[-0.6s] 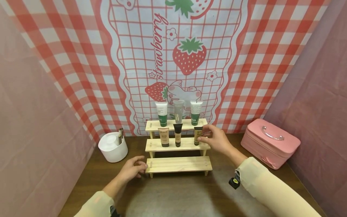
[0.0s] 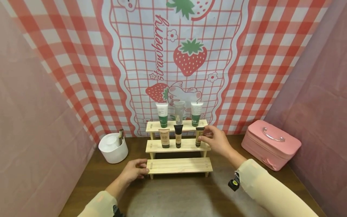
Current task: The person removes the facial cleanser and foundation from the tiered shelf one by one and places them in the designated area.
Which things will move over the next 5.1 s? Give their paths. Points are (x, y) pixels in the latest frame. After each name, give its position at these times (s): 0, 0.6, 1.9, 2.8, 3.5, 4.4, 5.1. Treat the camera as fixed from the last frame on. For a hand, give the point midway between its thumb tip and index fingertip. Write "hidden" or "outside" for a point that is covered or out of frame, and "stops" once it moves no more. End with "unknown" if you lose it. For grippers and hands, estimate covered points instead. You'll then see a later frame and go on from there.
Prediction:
gold foundation tube with black cap: (199, 137) (222, 145) (220, 169) stops
black and beige foundation tube: (178, 136) (178, 136) (178, 136) (178, 136) (178, 136) (190, 134) (232, 157)
right hand: (200, 135) (222, 140) (219, 165) (209, 139) (180, 135) (191, 133) (231, 157)

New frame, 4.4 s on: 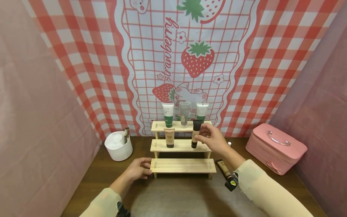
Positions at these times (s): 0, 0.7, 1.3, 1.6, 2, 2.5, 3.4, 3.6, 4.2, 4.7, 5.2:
black and beige foundation tube: (196, 134) (236, 159) (236, 169) stops
peach BB cream tube: (170, 138) (170, 138) (170, 138) (170, 138) (170, 138) (170, 138) (170, 138) (170, 139) (206, 133) (236, 149) (242, 163)
right hand: (196, 133) (235, 159) (234, 167) (234, 167) (233, 157) (197, 137) (172, 138) (173, 138) (206, 132) (237, 146) (242, 160)

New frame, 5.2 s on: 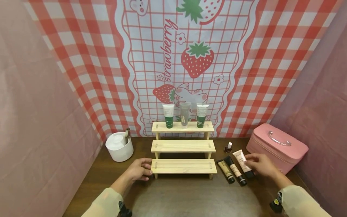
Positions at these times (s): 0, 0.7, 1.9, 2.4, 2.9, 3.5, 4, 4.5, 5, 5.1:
white and green cleanser tube: (202, 116) (202, 116) (202, 116) (201, 115) (207, 115) (232, 155) (233, 189) (230, 197) stops
right hand: (243, 160) (244, 165) (205, 115) (203, 115) (209, 114) (233, 151) (233, 184) (231, 193) stops

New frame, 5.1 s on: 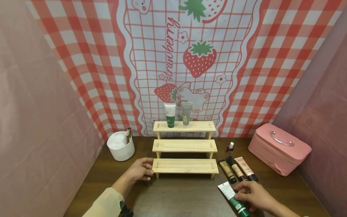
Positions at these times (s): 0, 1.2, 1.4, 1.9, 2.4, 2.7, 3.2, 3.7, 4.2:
translucent gray cleanser tube: (187, 113) (186, 113) (187, 113) (187, 115) (207, 120) (227, 140) (246, 177) (251, 198) (250, 201)
right hand: (233, 192) (189, 112) (189, 113) (188, 114) (207, 118) (227, 137) (245, 172) (252, 196) (252, 198)

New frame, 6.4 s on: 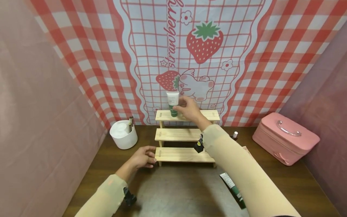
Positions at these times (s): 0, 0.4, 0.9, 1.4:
white and green cleanser tube: (173, 104) (195, 109) (245, 143) (271, 179)
right hand: (175, 104) (195, 109) (247, 143) (274, 176)

